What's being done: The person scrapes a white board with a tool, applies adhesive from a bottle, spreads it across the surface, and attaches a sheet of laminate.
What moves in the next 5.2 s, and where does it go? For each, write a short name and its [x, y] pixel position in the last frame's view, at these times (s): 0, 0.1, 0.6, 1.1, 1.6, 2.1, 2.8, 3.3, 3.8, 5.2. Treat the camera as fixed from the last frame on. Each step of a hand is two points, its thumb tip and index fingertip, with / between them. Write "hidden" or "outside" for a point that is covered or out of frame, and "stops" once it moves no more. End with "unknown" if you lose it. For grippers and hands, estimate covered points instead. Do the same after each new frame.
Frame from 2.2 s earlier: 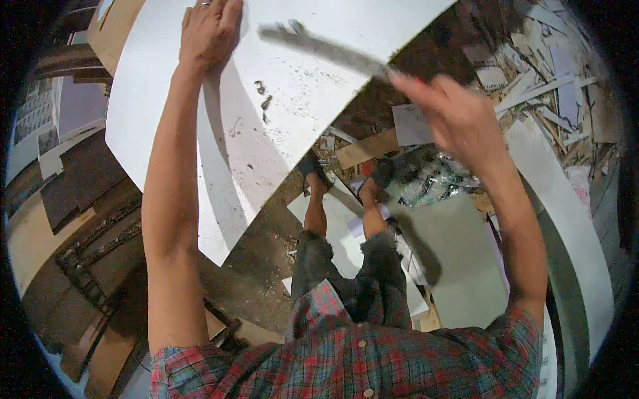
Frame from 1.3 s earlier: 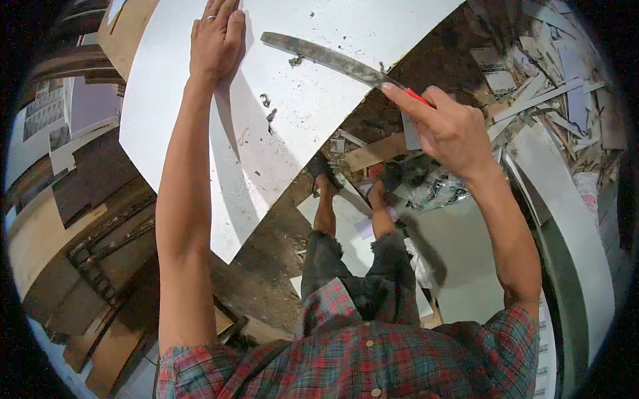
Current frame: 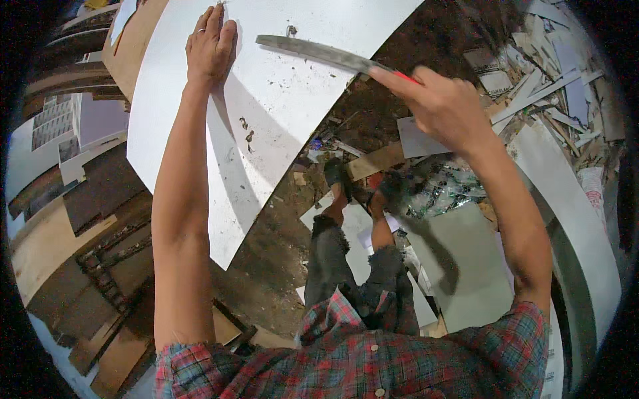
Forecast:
metal file with red handle: [339, 58] [376, 91] [396, 113] [413, 86] [406, 35] [395, 11] [449, 70] [445, 16] outside outside
left hand: [232, 23]/[220, 5] [229, 25]/[217, 8] [229, 28]/[219, 8] [232, 34]/[220, 14] [234, 32]/[222, 12] [229, 31]/[217, 14] outside outside outside outside
right hand: [419, 100]/[378, 73] [453, 143]/[420, 114] [469, 147]/[440, 123] [487, 134]/[457, 102] [479, 84]/[449, 54] [475, 65]/[444, 28] [513, 96]/[489, 69] [516, 65]/[492, 33] [492, 18]/outside outside

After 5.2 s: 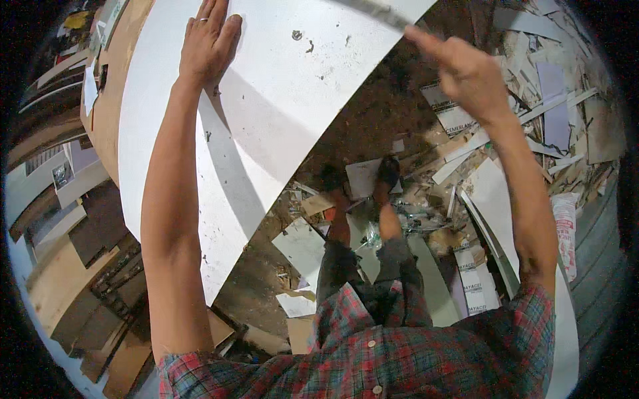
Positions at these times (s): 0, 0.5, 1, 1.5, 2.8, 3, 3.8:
metal file with red handle: [384, 15] [387, 2] outside [491, 169] [340, 153] [245, 253] [404, 210]
left hand: [234, 18]/outside [235, 25]/outside [235, 27]/[222, 1] [541, 86]/[529, 32] [185, 179]/[166, 172] [178, 189]/[167, 173] [272, 230]/[266, 226]
right hand: [451, 69]/[415, 36] [470, 72]/[440, 39] [530, 43]/[527, 19] [490, 208]/[493, 195] [390, 200]/[362, 184] [299, 259]/[267, 258] [407, 260]/[412, 244]

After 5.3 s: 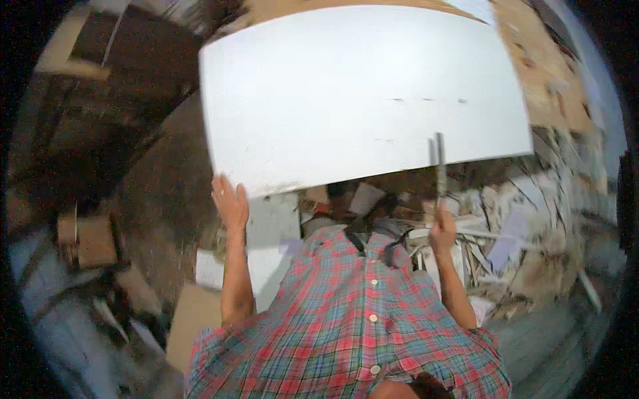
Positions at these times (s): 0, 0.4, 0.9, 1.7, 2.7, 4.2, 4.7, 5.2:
metal file with red handle: [441, 178] [473, 266] [486, 165] [449, 153] [453, 161] [444, 167] [467, 185] [408, 181]
left hand: [238, 188]/[218, 178] [375, 205]/[373, 189] [293, 197]/[285, 190] [297, 189]/[291, 189] [298, 187]/[295, 185] [391, 178]/[390, 167] [387, 174]/[383, 171] [344, 190]/[339, 190]
right hand: [436, 218]/[438, 202] [471, 265]/[480, 262] [495, 195]/[497, 182] [463, 191]/[463, 176] [466, 199]/[467, 183] [445, 201]/[450, 186] [463, 215]/[468, 203] [421, 216]/[420, 198]

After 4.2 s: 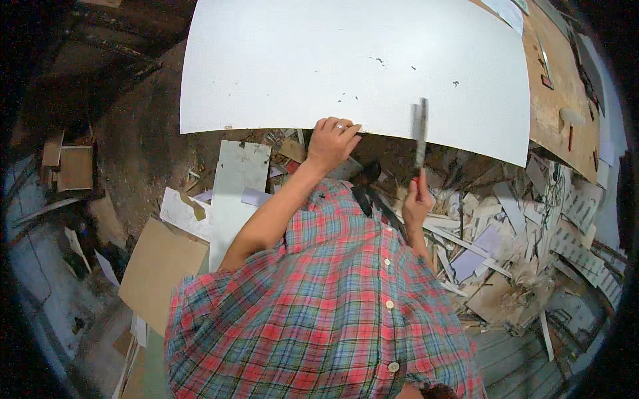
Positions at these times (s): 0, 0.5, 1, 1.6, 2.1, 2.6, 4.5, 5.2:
metal file with red handle: [420, 148] [446, 177] [380, 151] [351, 117] [417, 189] [418, 164] [214, 131] [446, 232]
left hand: [355, 140]/[357, 128] [353, 135]/[350, 132] [300, 140]/[296, 139] [291, 130]/[286, 128] [370, 136]/[367, 129] [328, 118]/[320, 118] [193, 127]/[209, 127] [264, 123]/[269, 131]
right hand: [412, 184]/[423, 170] [431, 207]/[440, 196] [383, 193]/[384, 172] [357, 165]/[357, 144] [405, 224]/[412, 213] [409, 203]/[415, 189] [246, 166]/[236, 145] [426, 242]/[435, 240]

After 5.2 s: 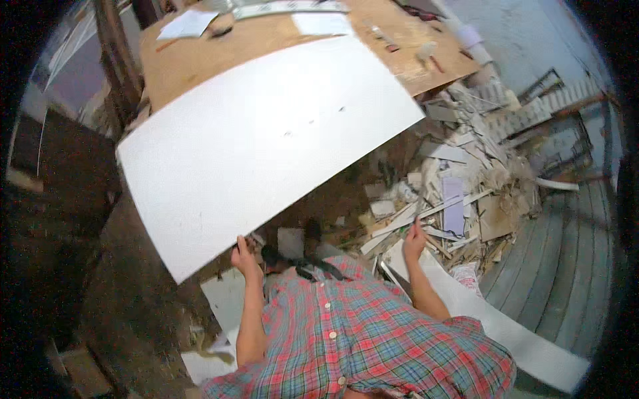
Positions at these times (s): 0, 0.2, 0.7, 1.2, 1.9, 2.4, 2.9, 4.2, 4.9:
metal file with red handle: [418, 207] [401, 212] [430, 100] [407, 74] stops
translucent white plastic bottle: [426, 52] [426, 52] [426, 52] [426, 52] [426, 52] [429, 53] [427, 57] [402, 165] [404, 224]
small wad of rag: hidden hidden hidden [383, 40] [382, 41] [441, 44] hidden hidden hidden
left hand: [238, 237]/[246, 242] [246, 232]/[252, 238] [257, 228]/[256, 229] [293, 213]/[288, 220] [335, 186]/[339, 187] [361, 168]/[363, 171] [363, 168]/[357, 179] [415, 154]/[399, 176] [415, 230]/[412, 245]
right hand: [413, 227]/[417, 220] [399, 234]/[403, 228] [430, 117]/[432, 113] [408, 73]/[405, 70] [379, 45]/[377, 44] [438, 51]/[437, 48] [435, 54]/[435, 55] [418, 137]/[414, 139] [417, 190]/[413, 196]

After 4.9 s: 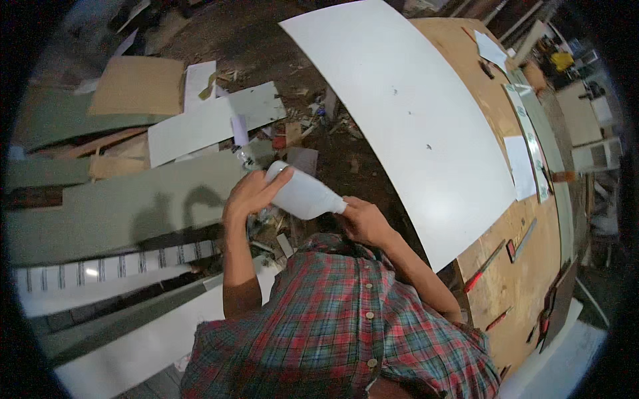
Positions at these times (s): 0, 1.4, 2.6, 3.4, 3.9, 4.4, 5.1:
translucent white plastic bottle: [303, 194] [323, 201] [300, 211] [285, 235] [272, 221] [252, 207] [263, 196]
small wad of rag: hidden [454, 260] [504, 163] [512, 187] [478, 208] [423, 236] [435, 267]
left hand: [291, 170]/[274, 193] [323, 187]/[333, 196] [300, 186]/[313, 199] [279, 215]/[294, 219] [262, 204]/[278, 206] [255, 212]/[253, 194] [255, 182]/[270, 193]
right hand: [342, 220]/[335, 206] [453, 263]/[453, 260] [488, 157]/[499, 160] [500, 180]/[508, 181] [393, 142]/[400, 129] [406, 246]/[421, 233] [419, 276]/[437, 268]

